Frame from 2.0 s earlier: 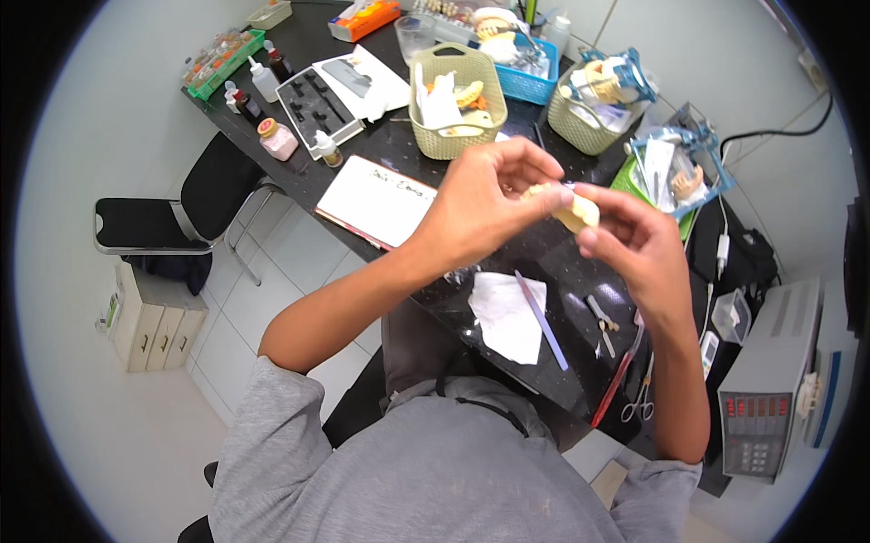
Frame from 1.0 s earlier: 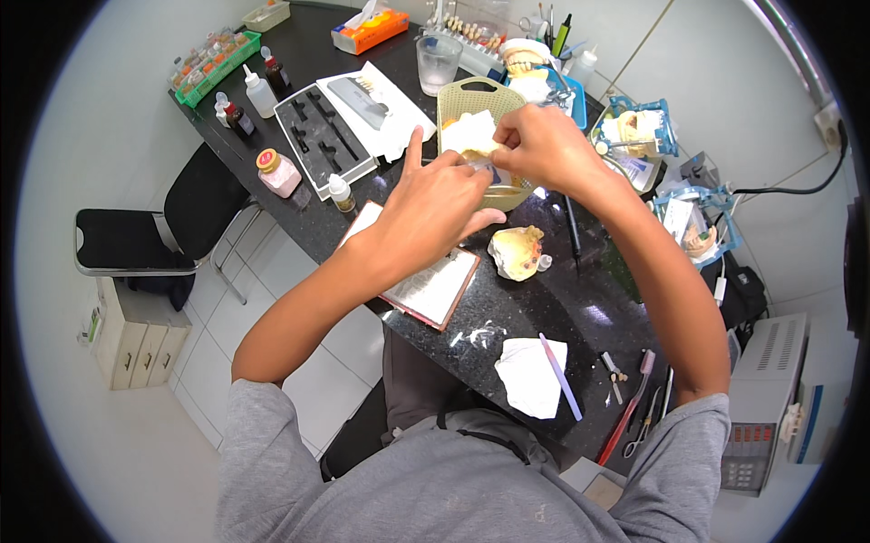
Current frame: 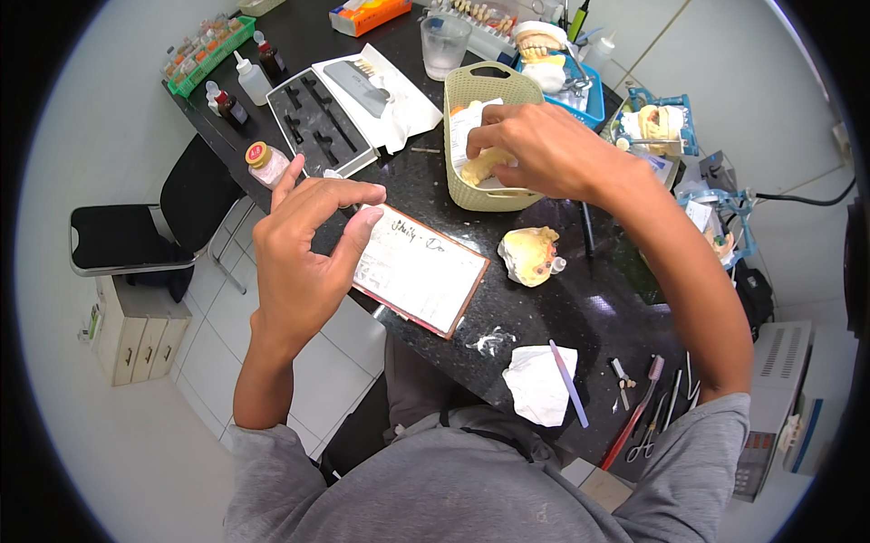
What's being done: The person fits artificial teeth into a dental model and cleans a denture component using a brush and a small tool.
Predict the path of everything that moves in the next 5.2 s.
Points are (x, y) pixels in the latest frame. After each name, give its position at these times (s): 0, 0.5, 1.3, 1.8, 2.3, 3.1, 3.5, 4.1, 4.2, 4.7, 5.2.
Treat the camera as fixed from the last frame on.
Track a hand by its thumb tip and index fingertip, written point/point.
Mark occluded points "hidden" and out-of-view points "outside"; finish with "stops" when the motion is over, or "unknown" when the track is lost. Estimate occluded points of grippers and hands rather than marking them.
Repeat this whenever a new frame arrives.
yellow plaster dental arch model: (485, 166) (471, 170) (541, 178) hidden hidden hidden hidden hidden hidden hidden hidden
ivory multi-tooth dental bridge: hidden hidden hidden (800, 420) (800, 420) (801, 418) (800, 420) (801, 417) (803, 418) (806, 429) (729, 440)
small white firing peg: hidden hidden hidden hidden hidden hidden hidden (796, 418) (798, 419) (799, 430) (730, 448)
left hand: (371, 210)/(372, 201) (366, 229)/(369, 222) (420, 412)/(446, 402) (621, 487)/(645, 454) (654, 498)/(662, 480) (658, 492)/(660, 478) (651, 484)/(653, 476) (648, 479)/(651, 475) (649, 480)/(652, 476) (687, 455)/(691, 445) (718, 445)/(736, 430)
right hand: (506, 166)/(491, 149) (490, 165)/(469, 153) (718, 393)/(728, 389) (765, 485)/(764, 482) (796, 450)/(799, 444) (804, 425)/(806, 416) (801, 426)/(802, 418) (803, 423)/(801, 418) (804, 423)/(803, 418) (806, 433)/(804, 421) (752, 444)/(736, 435)

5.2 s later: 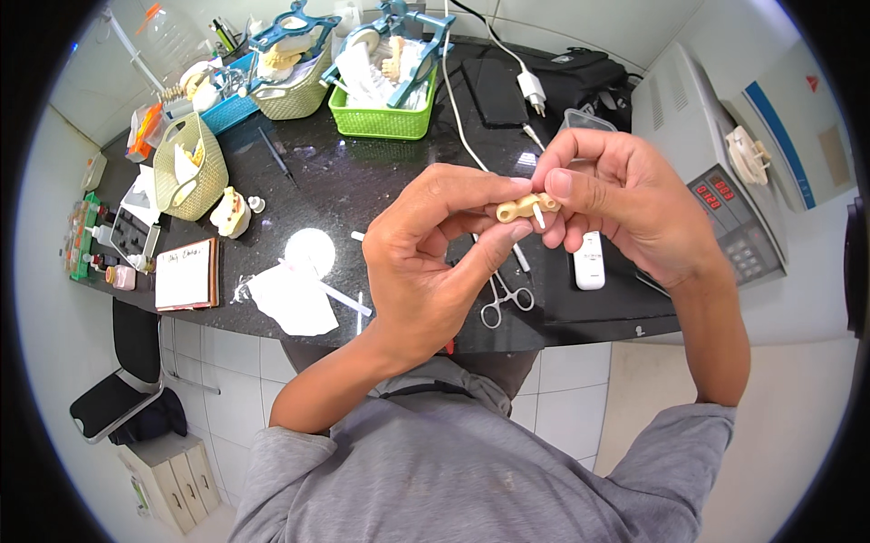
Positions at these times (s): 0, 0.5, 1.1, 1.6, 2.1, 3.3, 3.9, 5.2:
ivory multi-tooth dental bridge: (526, 206) (468, 213) (460, 204) (457, 204) (454, 221) (447, 260) (447, 261) (311, 225)
small white firing peg: (538, 216) (484, 215) (472, 208) hidden hidden hidden hidden hidden
left hand: (517, 227)/(516, 183) (468, 228)/(465, 193) (455, 215)/(457, 181) (443, 213)/(448, 176) (436, 232)/(438, 199) (437, 274)/(433, 246) (437, 276)/(433, 248) (307, 232)/(311, 212)
right hand: (557, 174)/(539, 190) (494, 228)/(494, 190) (496, 213)/(489, 193) (516, 207)/(511, 193) (486, 230)/(487, 203) (463, 274)/(458, 236) (461, 276)/(457, 238) (372, 184)/(385, 192)

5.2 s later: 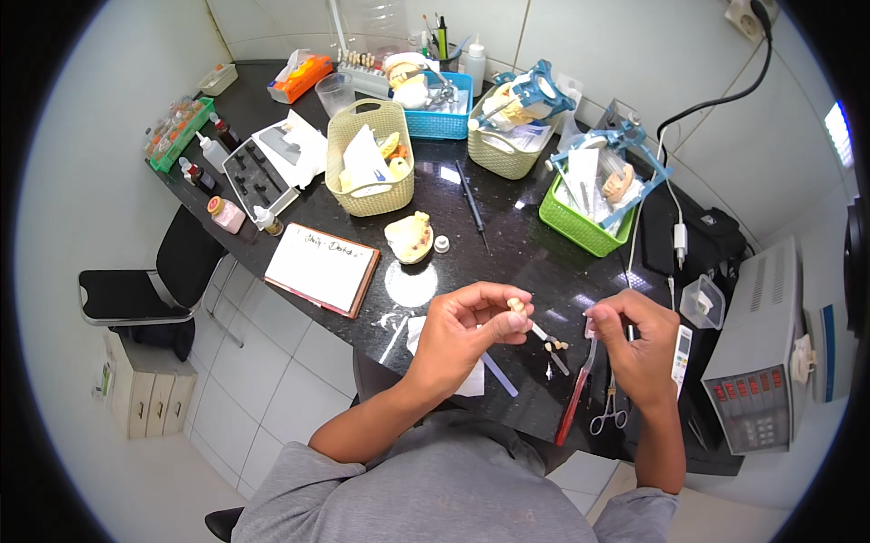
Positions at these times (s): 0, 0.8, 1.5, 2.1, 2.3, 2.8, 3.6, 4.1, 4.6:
ivory multi-tooth dental bridge: (518, 308) (539, 299) (555, 316) (554, 353) (549, 353) (496, 295) (407, 274) (447, 385) (468, 376)
pair of tooth shade tabs: (546, 339) (546, 339) (546, 339) (546, 339) (546, 339) (546, 339) (546, 339) (542, 331) (575, 330)
left hand: (523, 318)/(526, 298) (526, 302)/(526, 285) (536, 318)/(539, 300) (546, 359)/(550, 322) (543, 362)/(544, 329) (496, 301)/(494, 278) (401, 284)/(407, 254) (437, 388)/(449, 363) (457, 382)/(474, 356)
right hand: (597, 309)/(599, 317) (552, 315)/(561, 302) (563, 333)/(578, 325) (547, 374)/(567, 373) (543, 373)/(563, 372) (571, 334)/(577, 338) (564, 296)/(563, 294) (553, 330)/(554, 316) (593, 331)/(596, 324)

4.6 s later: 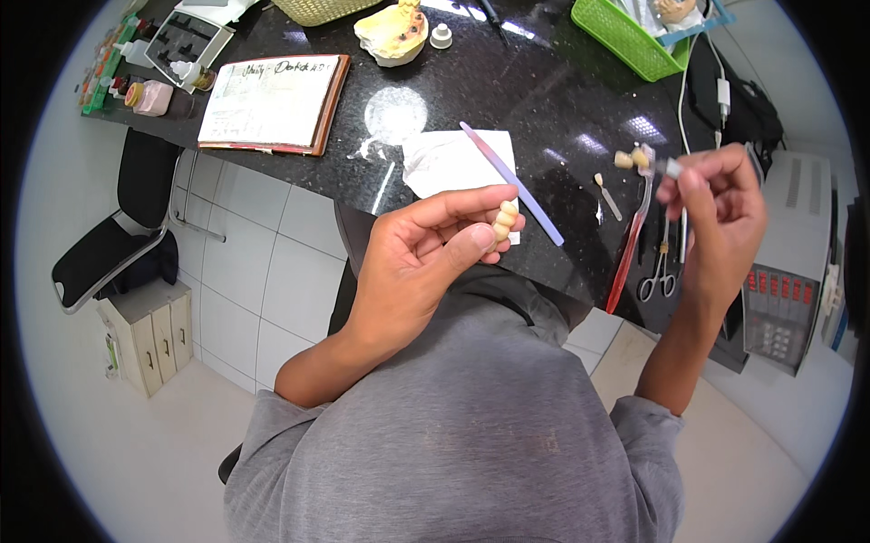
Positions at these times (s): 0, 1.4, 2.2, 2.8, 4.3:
ivory multi-tooth dental bridge: (504, 220) (534, 226) (523, 334) (529, 336) (521, 335)
pair of tooth shade tabs: (648, 163) (560, 222) (542, 340) (542, 332) (538, 358)
left hand: (490, 230)/(509, 189) (523, 240)/(540, 196) (518, 338)/(529, 323) (525, 341)/(536, 326) (518, 338)/(527, 320)
right hand: (682, 169)/(681, 160) (566, 239)/(566, 226) (547, 344)/(545, 346) (546, 339)/(546, 339) (553, 353)/(555, 352)

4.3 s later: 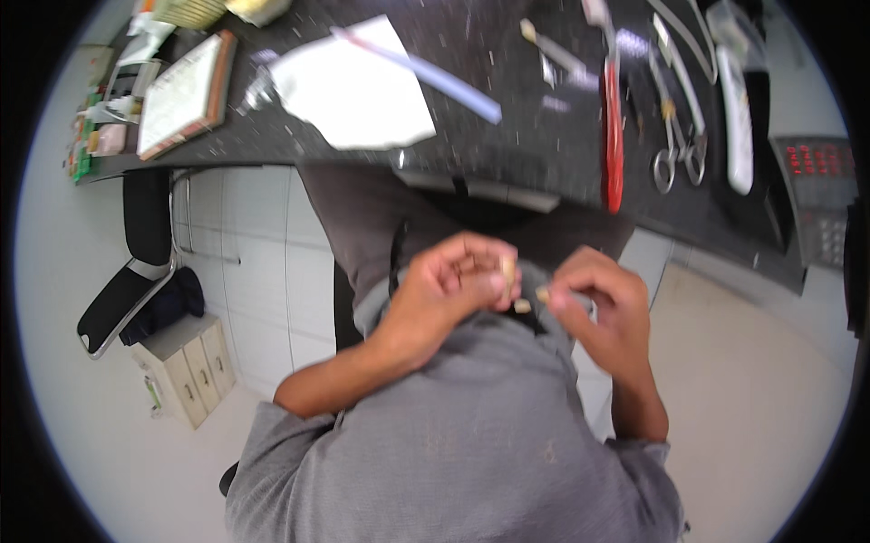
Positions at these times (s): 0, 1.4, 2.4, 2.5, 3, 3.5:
ivory multi-tooth dental bridge: (507, 274) outside outside outside outside hidden
pair of tooth shade tabs: (536, 301) outside stops
left hand: (501, 279)/(512, 253) outside unknown
right hand: (555, 291)/(556, 288) outside unknown

